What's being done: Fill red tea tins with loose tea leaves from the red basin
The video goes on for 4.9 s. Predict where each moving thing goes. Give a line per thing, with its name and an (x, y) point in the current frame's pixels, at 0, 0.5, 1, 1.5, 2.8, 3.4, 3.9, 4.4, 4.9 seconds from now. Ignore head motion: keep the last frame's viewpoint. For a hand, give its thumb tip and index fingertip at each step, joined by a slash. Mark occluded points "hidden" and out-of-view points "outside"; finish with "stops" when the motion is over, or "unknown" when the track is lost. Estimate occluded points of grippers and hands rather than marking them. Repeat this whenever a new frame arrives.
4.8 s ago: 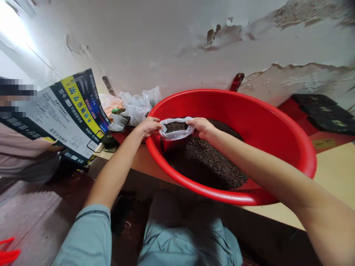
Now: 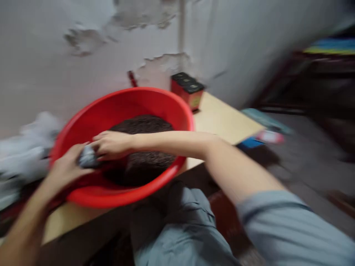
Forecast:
red tea tin: (97, 168) (106, 168) (101, 168) (98, 171) (96, 169) (95, 174) (93, 171) (97, 168) (103, 165)
black tin lid: (7, 231) (7, 231) (7, 231) (7, 231) hidden hidden hidden hidden (89, 158)
clear plastic liner bag: (88, 156) (101, 161) (96, 161) (90, 161) (91, 158) (87, 165) (86, 163) (91, 160) hidden
right hand: (99, 162)/(102, 158) (108, 167)/(96, 161) (99, 171)/(93, 161) (93, 171)/(92, 159) (94, 163)/(90, 161) (99, 171)/(89, 162) (98, 170)/(91, 161) (105, 168)/(102, 163) (115, 164)/(108, 163)

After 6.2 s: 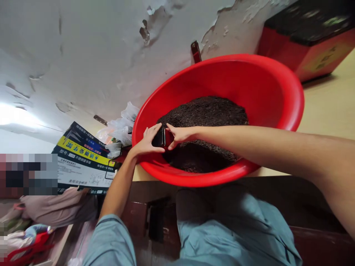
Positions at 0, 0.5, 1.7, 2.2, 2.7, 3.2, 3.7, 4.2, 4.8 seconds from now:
red tea tin: (166, 144) (162, 147) (148, 98) (149, 53) hidden outside outside (341, 67) (341, 67)
black tin lid: (160, 137) (155, 137) (117, 83) (97, 24) hidden outside outside outside outside
left hand: (166, 147)/(163, 123) (166, 126)/(166, 122) (134, 108)/(111, 57) (151, 78)/outside unknown
right hand: (166, 148)/(163, 124) (167, 153)/(163, 134) (153, 82)/(149, 62) unknown

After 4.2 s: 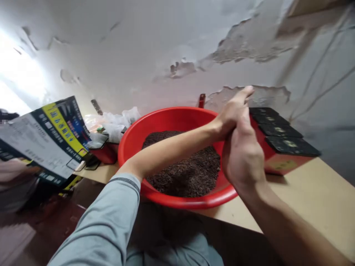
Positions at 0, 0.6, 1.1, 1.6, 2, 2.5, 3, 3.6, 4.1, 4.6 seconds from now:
red tea tin: (104, 151) (104, 151) (70, 134) (145, 155) (140, 159) (139, 159) (139, 158) (146, 153) (151, 149) (151, 149)
clear plastic liner bag: (98, 140) (98, 140) (48, 122) (142, 144) (136, 147) (136, 144) (134, 143) (143, 145) (149, 142) (151, 144)
left hand: (234, 92)/(240, 93) (106, 145)/(97, 139) (79, 144)/(39, 122) (139, 155)/(141, 139) (130, 149)/(132, 147) (121, 140)/(126, 138) (128, 142)/(128, 140) unknown
right hand: (247, 115)/(240, 93) (102, 161)/(109, 142) (151, 129)/(152, 122) (151, 141)/(156, 131) (135, 143)/(134, 138) (141, 134)/(150, 140) (144, 145)/(145, 141) (152, 156)/(150, 144) (156, 156)/(155, 139) (155, 161)/(154, 141)

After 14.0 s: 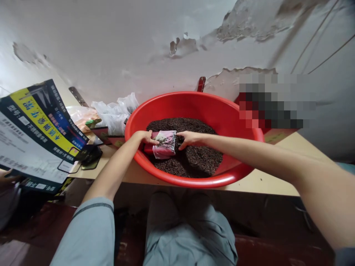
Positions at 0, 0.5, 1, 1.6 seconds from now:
red tea tin: (161, 143) (161, 143) (160, 138) (151, 139)
clear plastic liner bag: (165, 144) (164, 144) (161, 136) (153, 136)
left hand: (157, 145)/(150, 130) (158, 146)/(152, 131) (150, 127)/(147, 120) (141, 132)/(141, 131)
right hand: (179, 150)/(172, 139) (181, 133)/(176, 142) (171, 118)/(166, 128) (168, 123)/(170, 119)

